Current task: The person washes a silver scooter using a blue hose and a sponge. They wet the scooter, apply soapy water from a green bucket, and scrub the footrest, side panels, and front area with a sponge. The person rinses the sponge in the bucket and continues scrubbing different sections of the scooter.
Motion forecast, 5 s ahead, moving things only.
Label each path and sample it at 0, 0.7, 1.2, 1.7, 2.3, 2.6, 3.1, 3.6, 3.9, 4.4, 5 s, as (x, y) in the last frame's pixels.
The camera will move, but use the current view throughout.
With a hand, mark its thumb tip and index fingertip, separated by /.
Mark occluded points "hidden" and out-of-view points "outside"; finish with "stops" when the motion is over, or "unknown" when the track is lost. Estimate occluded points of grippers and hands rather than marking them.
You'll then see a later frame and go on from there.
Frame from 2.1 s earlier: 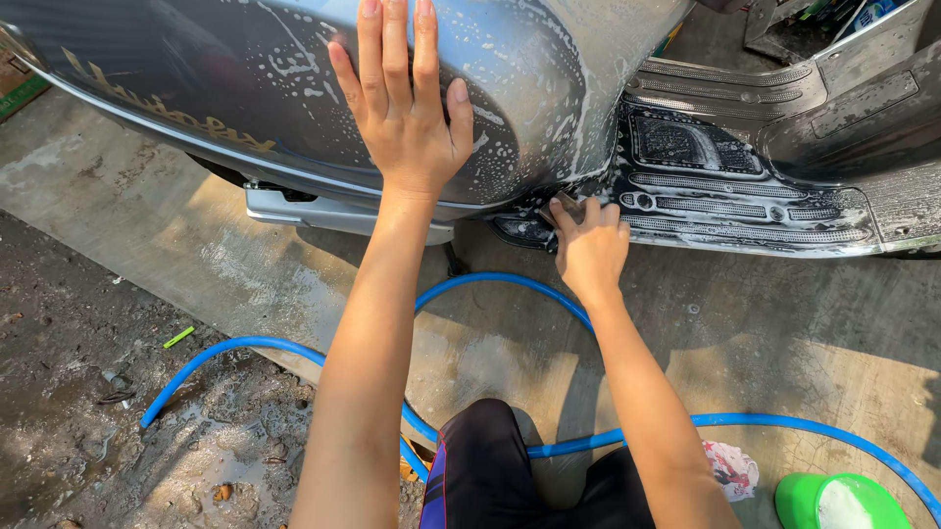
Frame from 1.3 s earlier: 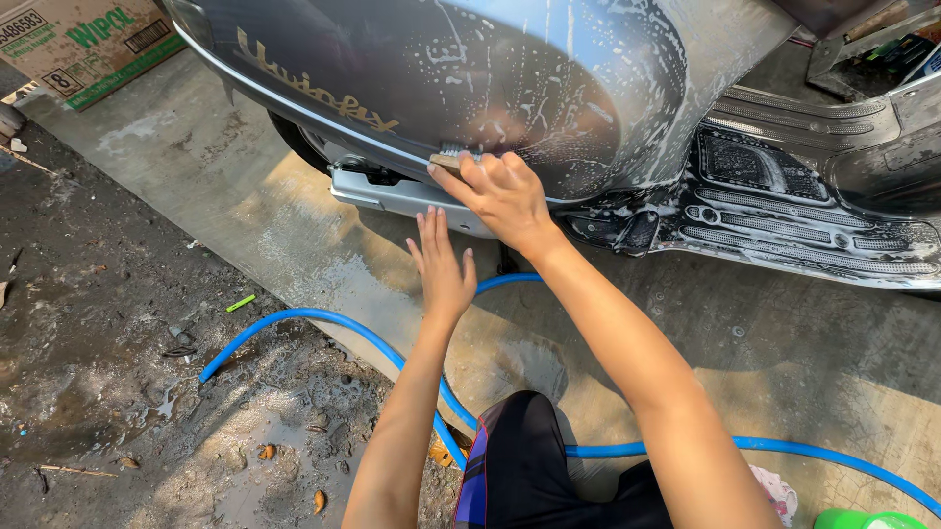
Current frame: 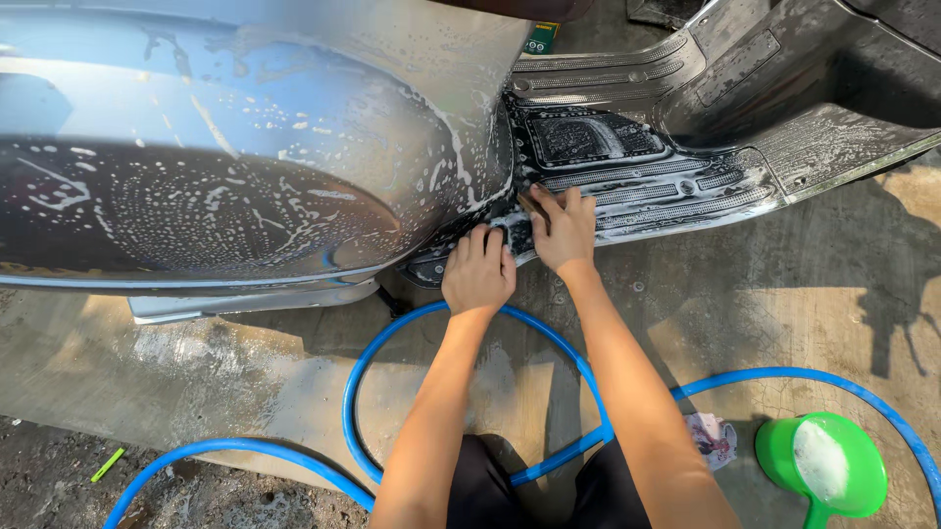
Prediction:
wooden scrub brush: (532, 203) (565, 221) (738, 214) (815, 456) (856, 377) outside outside (887, 94) outside outside (824, 102)
left hand: (505, 248)/(498, 231) (501, 246)/(499, 231) (497, 248)/(496, 234) (491, 248)/(491, 238) (642, 242)/(630, 201) (650, 255)/(636, 200) (654, 251)/(634, 200) stops
right hand: (538, 215)/(536, 188) (557, 253)/(559, 218) (734, 241)/(742, 209) (811, 433)/(828, 451) (850, 377)/(859, 358) outside outside (891, 125)/(890, 91) outside outside (808, 127)/(813, 104)

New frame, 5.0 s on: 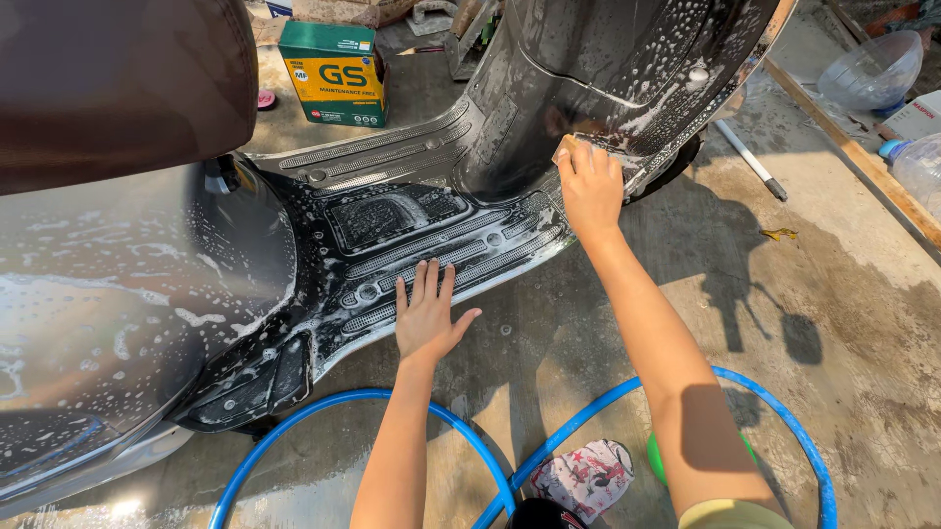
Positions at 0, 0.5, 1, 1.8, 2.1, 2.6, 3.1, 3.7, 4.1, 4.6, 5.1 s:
wooden scrub brush: (568, 150) (522, 194) (508, 208) (487, 176) (500, 99) (484, 92) (495, 70) (476, 171) (463, 169) (449, 166) (468, 199)
right hand: (564, 173)/(560, 153) (526, 198)/(526, 189) (512, 222)/(506, 198) (505, 197)/(477, 177) (515, 130)/(500, 97) (487, 105)/(484, 84) (507, 90)/(497, 62) (484, 198)/(472, 171) (438, 162)/(447, 157) (442, 175)/(451, 170) (467, 216)/(469, 201)

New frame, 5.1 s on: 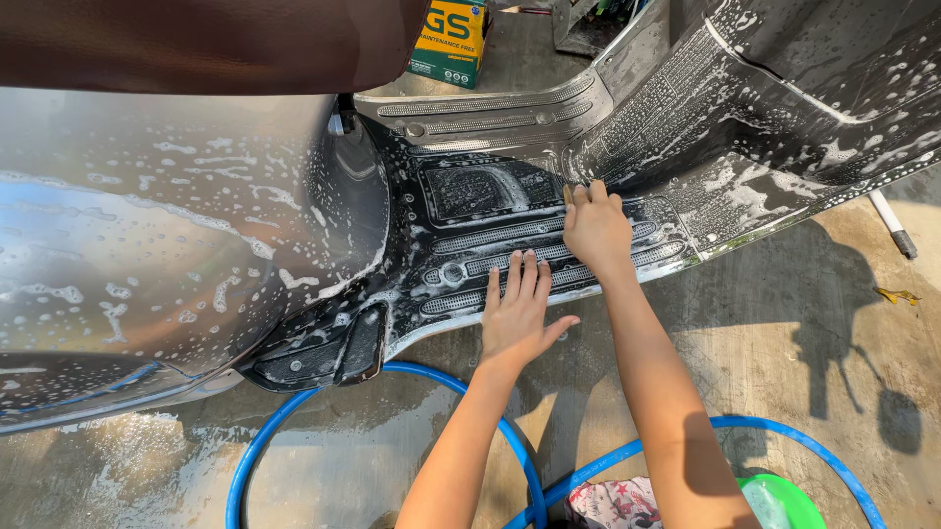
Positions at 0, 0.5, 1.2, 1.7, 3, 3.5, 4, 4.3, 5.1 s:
wooden scrub brush: (575, 191) (564, 180) (564, 175) (587, 204) (779, 504) (805, 435) (846, 326) (921, 256) outside
left hand: (577, 318)/(540, 264) (576, 321)/(541, 264) (574, 316)/(540, 264) (572, 317)/(539, 263) (561, 315)/(534, 261) (558, 316)/(535, 263) (571, 302)/(539, 263) (794, 105)/(768, 48) outside
right hand: (570, 210)/(575, 194) (561, 197)/(570, 179) (561, 195)/(567, 171) (581, 224)/(584, 197) (773, 490)/(789, 489) (734, 503)/(768, 501) (838, 351)/(858, 317) unknown

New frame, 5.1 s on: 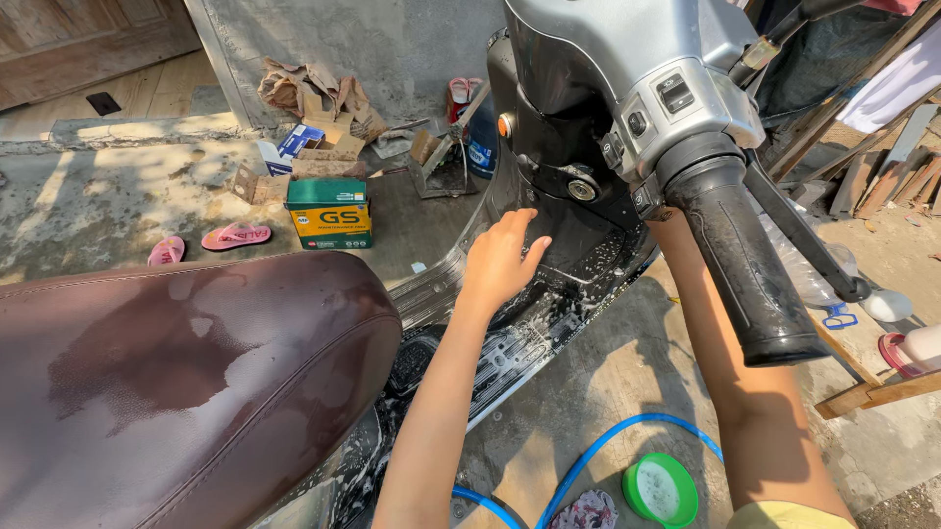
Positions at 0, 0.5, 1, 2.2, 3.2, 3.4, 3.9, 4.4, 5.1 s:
wooden scrub brush: (651, 215) (588, 173) (623, 207) (626, 233) (643, 224) (634, 241) (665, 218) (664, 248) (643, 269)
left hand: (546, 242)/(532, 216) (558, 261)/(545, 238) (551, 273)/(540, 251) (581, 259)/(579, 225) (540, 275)/(537, 250) (543, 280)/(539, 254) (552, 288)/(548, 260) (542, 301)/(538, 277) (542, 323)/(539, 301)
right hand: (643, 190)/(635, 161) (613, 208)/(583, 176) (635, 222)/(610, 198) (645, 256)/(618, 235) (646, 246)/(636, 232) (639, 249)/(632, 235) (660, 235)/(666, 218) (648, 259)/(668, 242) (627, 276)/(664, 264)

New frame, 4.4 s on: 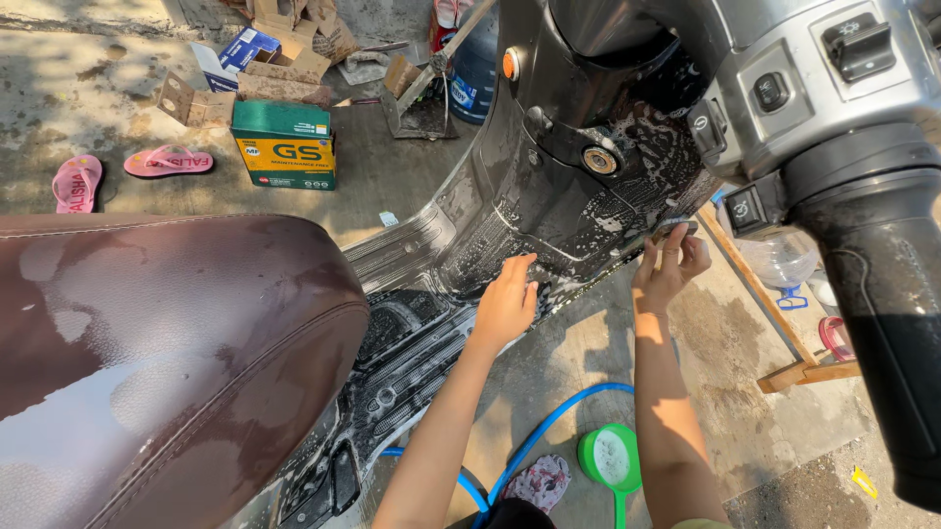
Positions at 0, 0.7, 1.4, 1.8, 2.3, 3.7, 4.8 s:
wooden scrub brush: (672, 232) (643, 251) (558, 235) (534, 246) (521, 238) (515, 225) (555, 172)
left hand: (534, 283)/(533, 255) (529, 305)/(528, 279) (512, 302)/(510, 278) (495, 311)/(489, 287) (444, 362)/(410, 324) stops
right hand: (651, 241)/(680, 226) (624, 257)/(667, 248) (566, 261)/(550, 238) (542, 267)/(519, 246) (534, 261)/(504, 241) (522, 243)/(504, 228) (563, 194)/(543, 182)

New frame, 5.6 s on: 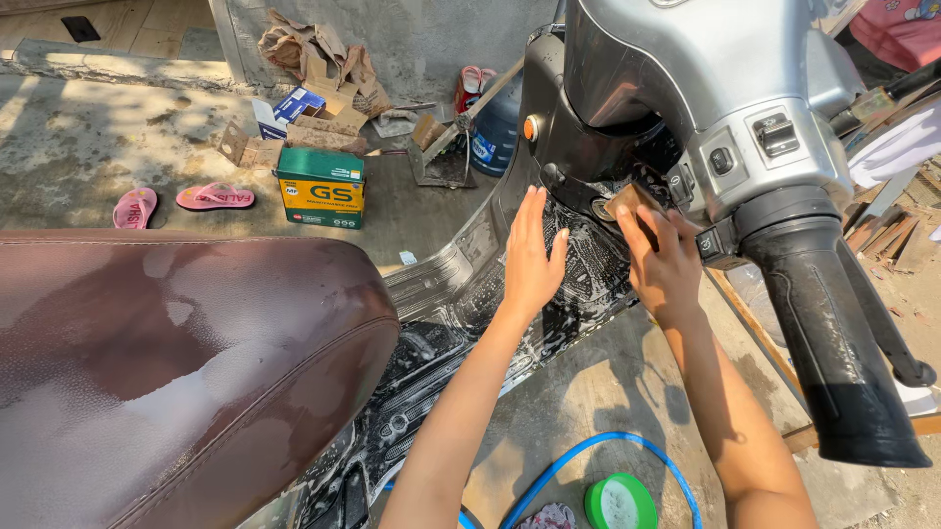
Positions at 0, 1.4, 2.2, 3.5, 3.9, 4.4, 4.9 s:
wooden scrub brush: (634, 204) hidden (593, 166) (597, 228) (577, 235) (591, 246) (589, 220)
left hand: (560, 237)/(540, 198) (555, 183)/(552, 166) (534, 171)/(547, 167) (539, 173)/(549, 166) (540, 173)/(549, 166) (539, 173)/(549, 165) (569, 170)/(553, 169)
right hand: (638, 241)/(622, 213) (658, 185)/(659, 151) (597, 207)/(577, 182) (600, 244)/(585, 229) (590, 227)/(588, 211) (575, 248)/(591, 223) (582, 233)/(580, 216)

